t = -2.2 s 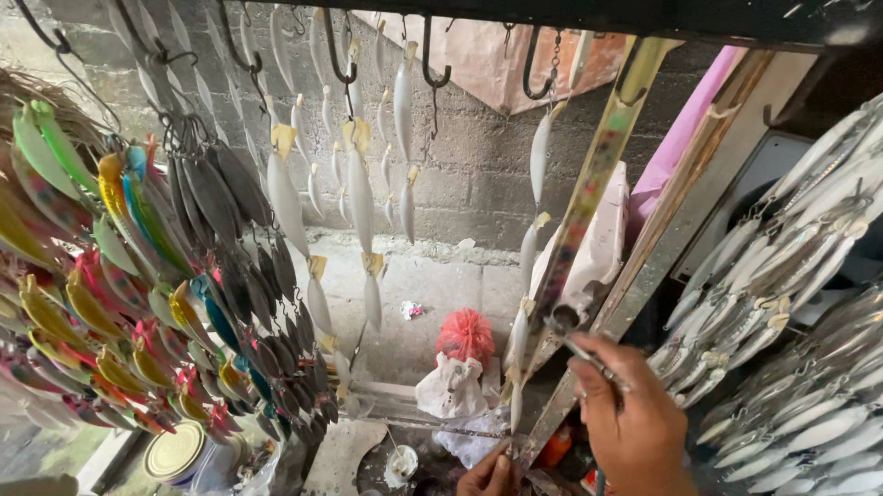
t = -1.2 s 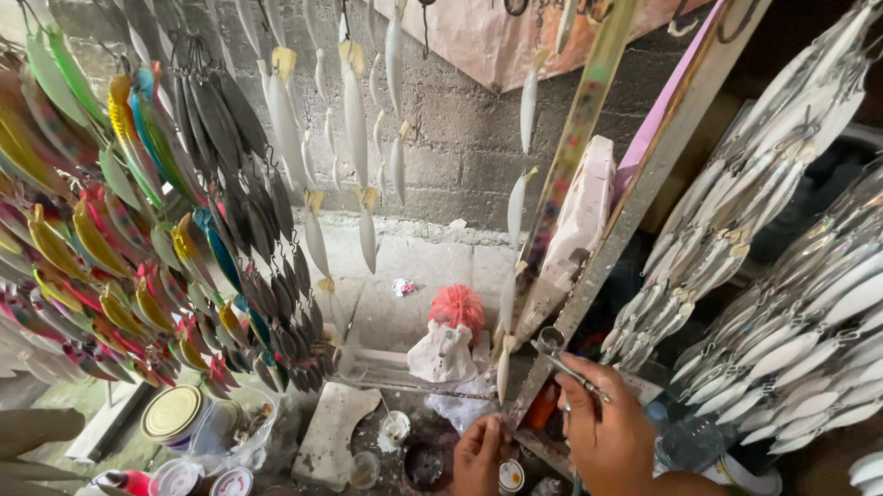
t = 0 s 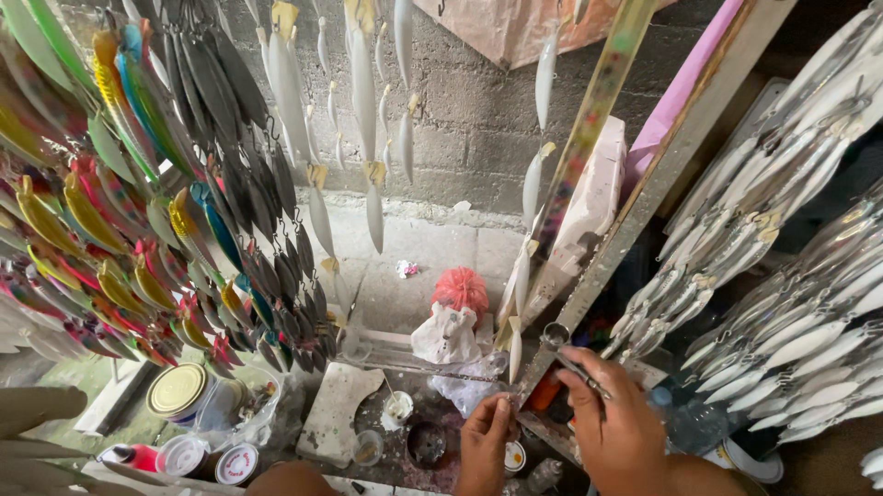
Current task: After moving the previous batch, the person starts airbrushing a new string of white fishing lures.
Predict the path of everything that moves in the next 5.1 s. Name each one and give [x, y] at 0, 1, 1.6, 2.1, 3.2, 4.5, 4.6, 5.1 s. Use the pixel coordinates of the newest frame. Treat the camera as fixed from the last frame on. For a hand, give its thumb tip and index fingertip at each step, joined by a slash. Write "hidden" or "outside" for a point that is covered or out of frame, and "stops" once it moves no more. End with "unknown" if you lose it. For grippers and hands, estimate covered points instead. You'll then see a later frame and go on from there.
silver airbrush: [574, 364] [605, 300] [610, 313] [564, 410] [577, 384] [586, 376] [583, 372] [590, 380]
left hand: [505, 410]/[513, 406] [500, 405]/[510, 433] [504, 408]/[514, 404] [500, 401]/[509, 431] [500, 400]/[517, 416] [498, 399]/[508, 430] [498, 400]/[508, 425] [499, 401]/[511, 424]
right hand: [571, 387]/[571, 359] [602, 324]/[605, 297] [605, 336]/[611, 318] [556, 423]/[558, 387] [575, 399]/[577, 378] [583, 394]/[586, 375] [582, 390]/[579, 367] [587, 404]/[588, 381]

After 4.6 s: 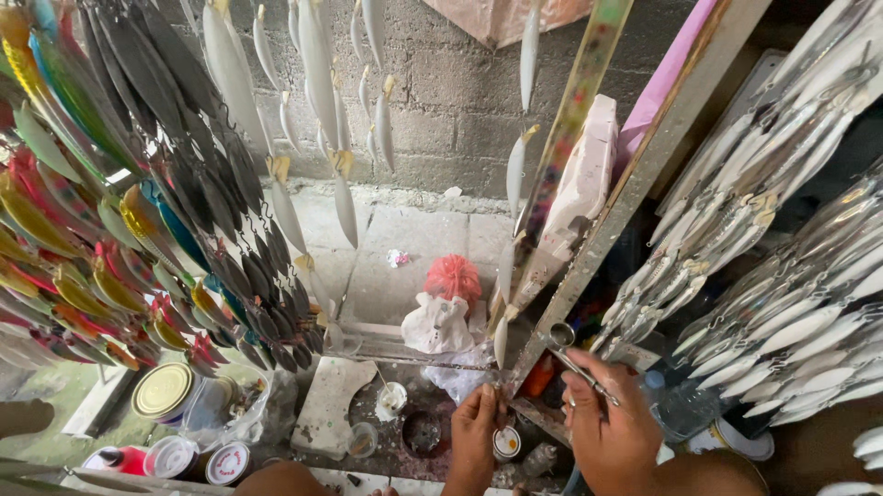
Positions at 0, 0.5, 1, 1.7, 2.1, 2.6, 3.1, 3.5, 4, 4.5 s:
silver airbrush: [577, 366] [584, 376] [577, 401] [558, 421] [545, 425] [553, 427] [570, 395] [570, 388] [552, 419] [555, 418]
string of white fishing lures: [513, 225] [513, 223] [490, 209] [493, 211] [509, 226] [514, 221] stops
left hand: [491, 394]/[502, 419] [492, 395]/[505, 417] [472, 399]/[497, 400] [474, 399]/[495, 401] [480, 402]/[496, 406] [487, 403]/[489, 397] [495, 404]/[494, 397] [502, 406]/[494, 397] stops
right hand: [576, 386]/[573, 362] [581, 401]/[582, 377] [570, 418]/[559, 410] [555, 441]/[560, 405] [541, 438]/[546, 422] [557, 448]/[555, 415] [569, 415]/[573, 396] [569, 411]/[574, 392] [551, 434]/[552, 413] [552, 434]/[558, 415]

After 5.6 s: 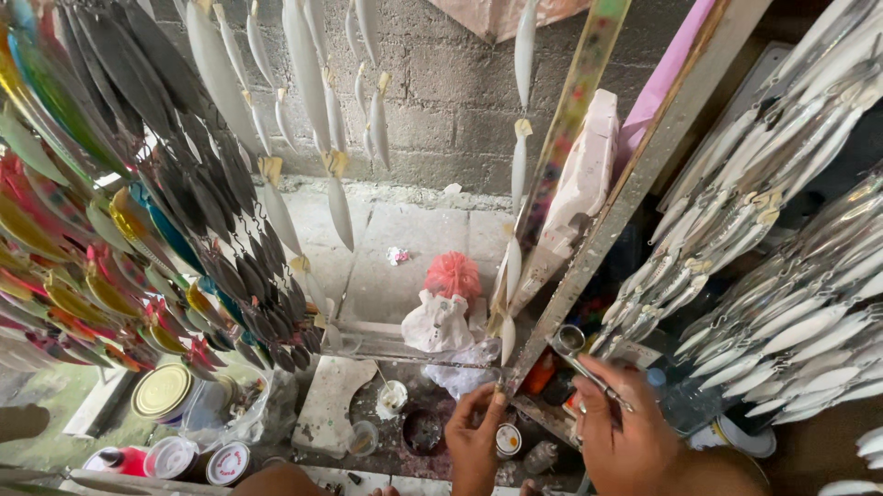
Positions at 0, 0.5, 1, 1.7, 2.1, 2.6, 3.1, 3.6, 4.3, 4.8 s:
silver airbrush: [586, 371] [578, 378] [563, 415] [564, 449] [572, 423] [590, 309] [599, 313] [574, 355] [594, 338] [578, 372]
right hand: [585, 400]/[584, 368] [572, 395]/[575, 371] [561, 425]/[560, 406] [550, 461]/[544, 458] [568, 454]/[580, 403] [585, 335]/[590, 309] [590, 338]/[597, 319] [574, 375]/[578, 350] [584, 359]/[594, 337] [574, 388]/[579, 360]

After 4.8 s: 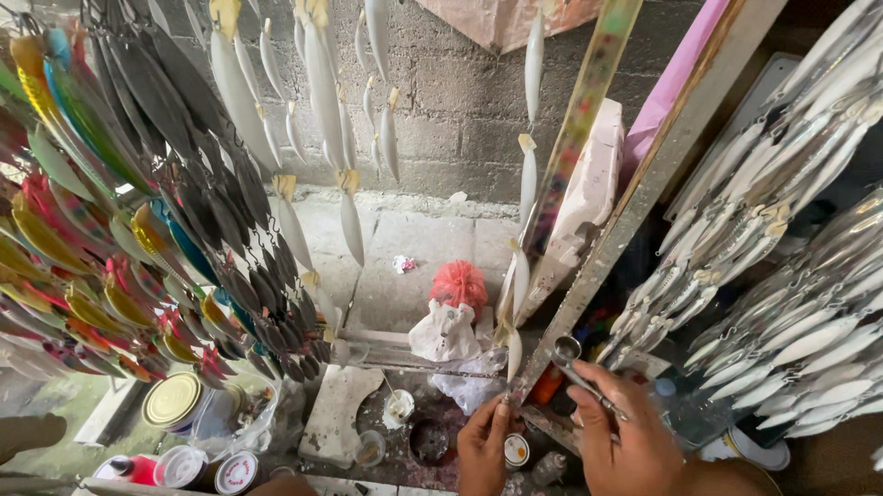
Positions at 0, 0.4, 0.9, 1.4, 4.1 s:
silver airbrush: [584, 380] [610, 343] [604, 316] [593, 363] [577, 367]
string of white fishing lures: [523, 231] [524, 233] [524, 234] [523, 234] [507, 213]
small clear plastic cup: [368, 448] [368, 448] [368, 448] [368, 448] [381, 412]
left hand: [507, 416]/[511, 402] [516, 418]/[510, 403] [519, 420]/[511, 405] [508, 416]/[518, 439] [399, 415]/[362, 418]
right hand: [580, 396]/[584, 369] [592, 367]/[603, 341] [592, 345]/[598, 319] [588, 378]/[594, 355] [577, 417]/[564, 385]

